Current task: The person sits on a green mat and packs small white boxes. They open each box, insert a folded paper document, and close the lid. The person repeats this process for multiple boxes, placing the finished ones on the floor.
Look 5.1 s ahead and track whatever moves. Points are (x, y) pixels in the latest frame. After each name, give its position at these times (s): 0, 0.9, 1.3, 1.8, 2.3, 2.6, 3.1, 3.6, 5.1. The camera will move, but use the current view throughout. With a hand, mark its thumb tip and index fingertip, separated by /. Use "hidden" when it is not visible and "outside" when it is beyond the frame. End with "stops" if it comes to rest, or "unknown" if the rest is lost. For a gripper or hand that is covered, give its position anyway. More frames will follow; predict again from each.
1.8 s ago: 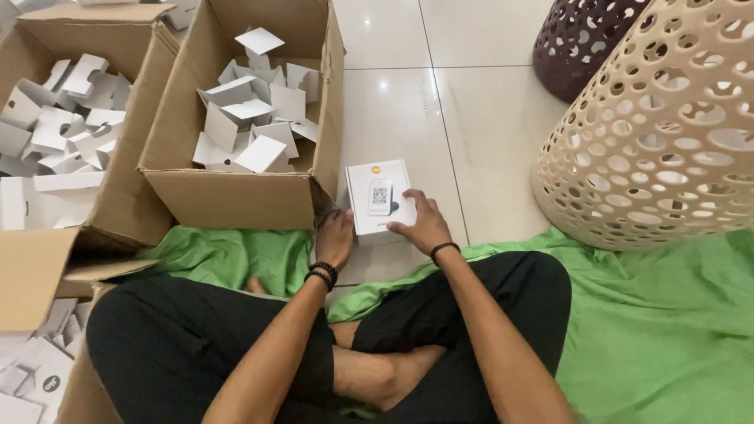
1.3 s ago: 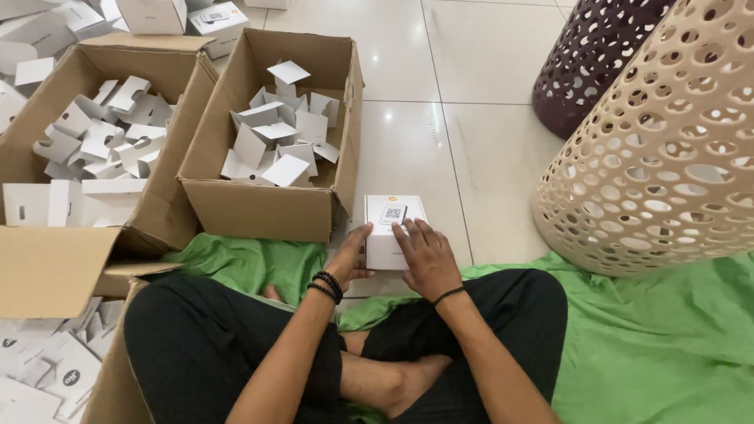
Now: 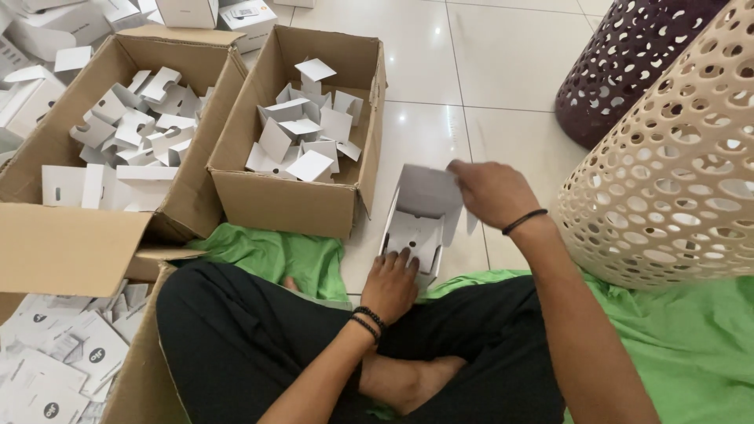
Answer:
white product box: (416, 238) (414, 248) (412, 253) (411, 257) (403, 255) (413, 255) (382, 254) (382, 254) (416, 247)
folded white cardboard insert with hole: (415, 239) (404, 252) (345, 121) (324, 162) stops
notched white cardboard insert: hidden hidden (410, 257) (410, 257) (397, 258) (410, 255) (170, 98) hidden hidden
white Jio leaflets: hidden hidden hidden hidden hidden hidden hidden (385, 276) (403, 267)
left hand: (412, 283)/(414, 260) (408, 307)/(409, 303) (416, 289)/(411, 272) (394, 273)/(400, 259) (364, 247)/(369, 238) (378, 243)/(381, 236) (253, 221)/(227, 194) (330, 228)/(326, 214) (386, 260)/(396, 251)
right hand: (459, 187)/(450, 176) (415, 275)/(402, 230) (358, 162)/(363, 105) (410, 234)/(409, 221) (409, 271)/(403, 266) (405, 279)/(402, 267) (223, 137)/(211, 128) (334, 196)/(330, 189) (405, 276)/(408, 246)

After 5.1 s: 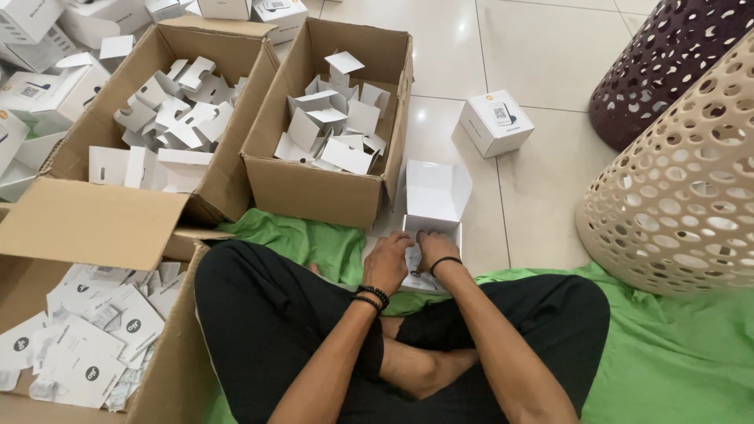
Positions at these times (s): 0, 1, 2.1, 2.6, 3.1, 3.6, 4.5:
white product box: (431, 241) (426, 244) (426, 244) (426, 244) (436, 250) (438, 240) (440, 222)
white Jio leaflets: (417, 261) (393, 211) (70, 306) (83, 356) stops
left hand: (400, 253)/(411, 245) (389, 218)/(387, 213) (57, 318)/outside (345, 221)/(331, 188) (400, 192)/(405, 202) (406, 223)/(412, 209) (406, 208)/(407, 207)
right hand: (419, 271)/(423, 240) (454, 183)/(444, 177) (110, 264)/(110, 246) (397, 202)/(389, 195) (481, 203)/(466, 211) (471, 232)/(469, 206) (509, 211)/(484, 203)

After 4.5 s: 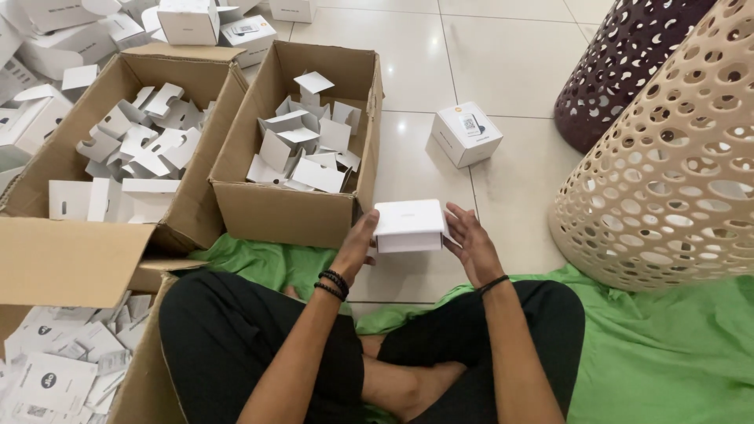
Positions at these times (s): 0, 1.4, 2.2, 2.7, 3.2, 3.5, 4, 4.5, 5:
white product box: (409, 225) (406, 225) (397, 179) hidden hidden hidden hidden hidden hidden
white product box: (467, 134) (467, 134) (467, 134) (467, 134) (458, 139) (442, 152) (426, 229) (424, 227) (417, 228)
left hand: (373, 213)/(377, 213) (367, 208)/(371, 198) (343, 162)/(368, 162) (371, 31)/(379, 46) (475, 162)/(470, 141) (456, 186)/(454, 147) (440, 267)/(434, 232) (412, 220)/(399, 212) (400, 226)/(395, 227)
right hand: (471, 210)/(450, 205) (452, 215)/(441, 205) (489, 205)/(470, 210) (475, 181)/(460, 187) (493, 177)/(485, 176) (490, 182)/(482, 181) (448, 213)/(458, 202) (438, 224)/(441, 220) (426, 264)/(408, 228)

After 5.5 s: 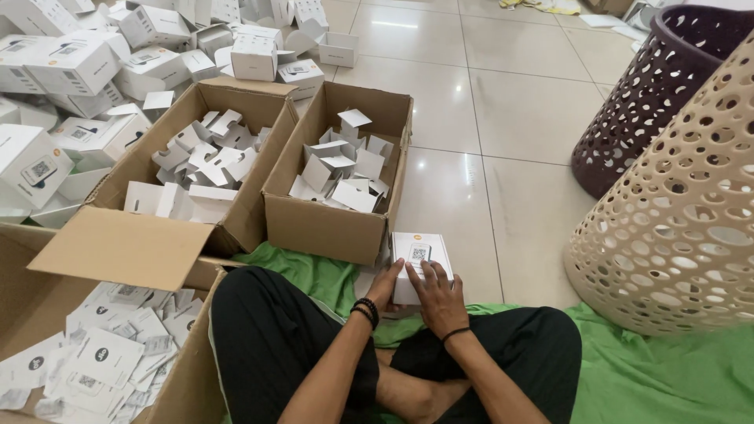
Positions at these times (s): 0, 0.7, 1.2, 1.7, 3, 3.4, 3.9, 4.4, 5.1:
white product box: (421, 265) (422, 265) (427, 262) (429, 267) (423, 278) (426, 276) (420, 283) (422, 283) (426, 276)
folded white cardboard insert with hole: hidden hidden (426, 271) (426, 271) (415, 203) (315, 133) stops
notched white cardboard insert: hidden hidden hidden hidden (419, 283) (419, 283) (419, 283) (415, 291) (334, 168)
left hand: (402, 259)/(408, 269) (395, 263)/(402, 266) (398, 271)/(397, 273) (404, 277)/(399, 279) (405, 275)/(396, 263) (410, 283)/(397, 260) (400, 288)/(397, 262) (401, 277)/(397, 261) (371, 250)/(376, 251)
right hand: (427, 297)/(409, 263) (440, 299)/(430, 279) (463, 224)/(456, 207) (480, 196)/(483, 160) (439, 200)/(415, 200) (385, 183)/(376, 180) (435, 277)/(431, 264) (427, 287)/(420, 274) (342, 183)/(354, 172)

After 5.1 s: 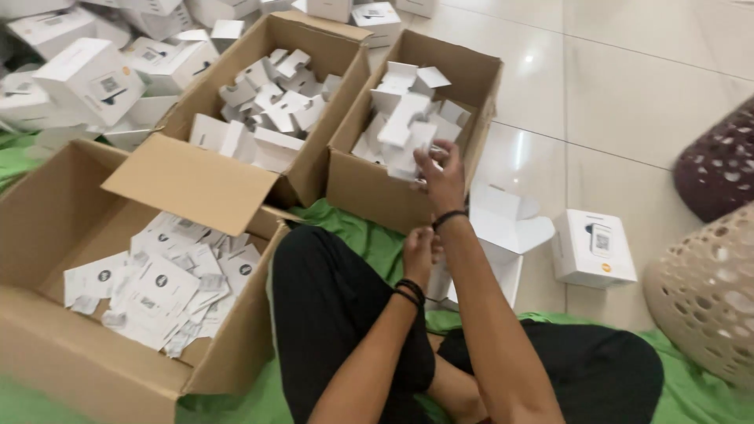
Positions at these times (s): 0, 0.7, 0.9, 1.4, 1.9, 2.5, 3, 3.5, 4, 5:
notched white cardboard insert: (406, 133) (242, 72) stops
white leaflet with QR code: hidden (466, 284) (466, 284) (466, 284) (457, 290) (463, 293) (480, 257) (507, 235) (307, 193) (187, 311)
white Jio booklet: hidden hidden hidden hidden hidden hidden hidden (434, 220) (300, 196) hidden
left hand: (429, 229)/(433, 231) (452, 251)/(444, 243) (454, 258)/(450, 240) (450, 261)/(456, 234) (453, 262)/(455, 242) (458, 265)/(456, 244) (475, 251)/(473, 252) (429, 210)/(432, 208) (299, 194)/(297, 180) (462, 240)/(450, 211)
right hand: (418, 153)/(431, 142) (502, 238)/(498, 231) (522, 262)/(518, 262) (509, 266)/(527, 244) (464, 282)/(466, 262) (469, 284)/(467, 271) (534, 238)/(528, 232) (515, 232)/(513, 230) (335, 176)/(342, 159) (528, 240)/(531, 235)

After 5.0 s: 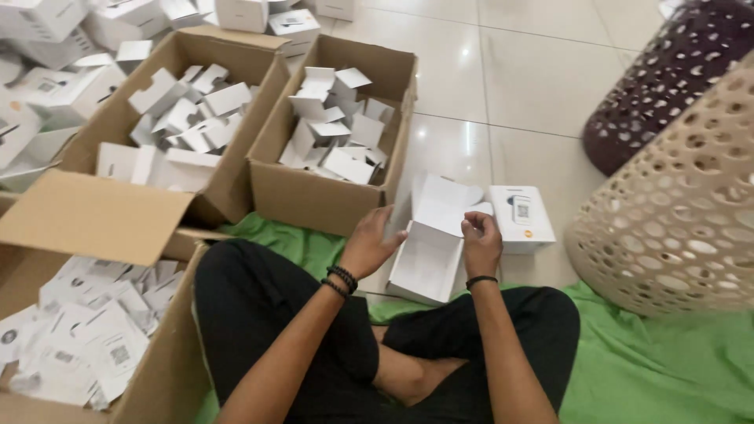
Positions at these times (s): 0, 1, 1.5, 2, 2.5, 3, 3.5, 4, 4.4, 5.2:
white product box: (429, 256) (437, 259) (433, 269) (449, 227) (442, 233) (441, 243) (435, 243) (358, 218) hidden hidden
left hand: (400, 232)/(386, 206) (405, 236)/(410, 219) (412, 252)/(401, 232) (403, 208)/(410, 207) (408, 213)/(409, 214) (400, 208)/(406, 221) (412, 228)/(404, 216) (318, 173)/(338, 162) (251, 15)/outside (496, 223)/(483, 201)
right hand: (462, 222)/(464, 216) (466, 243)/(459, 230) (453, 252)/(461, 234) (505, 225)/(484, 217) (484, 225)/(472, 220) (490, 223)/(477, 226) (462, 250)/(464, 223) (503, 228)/(489, 227) (495, 228)/(483, 229) (527, 222)/(549, 210)

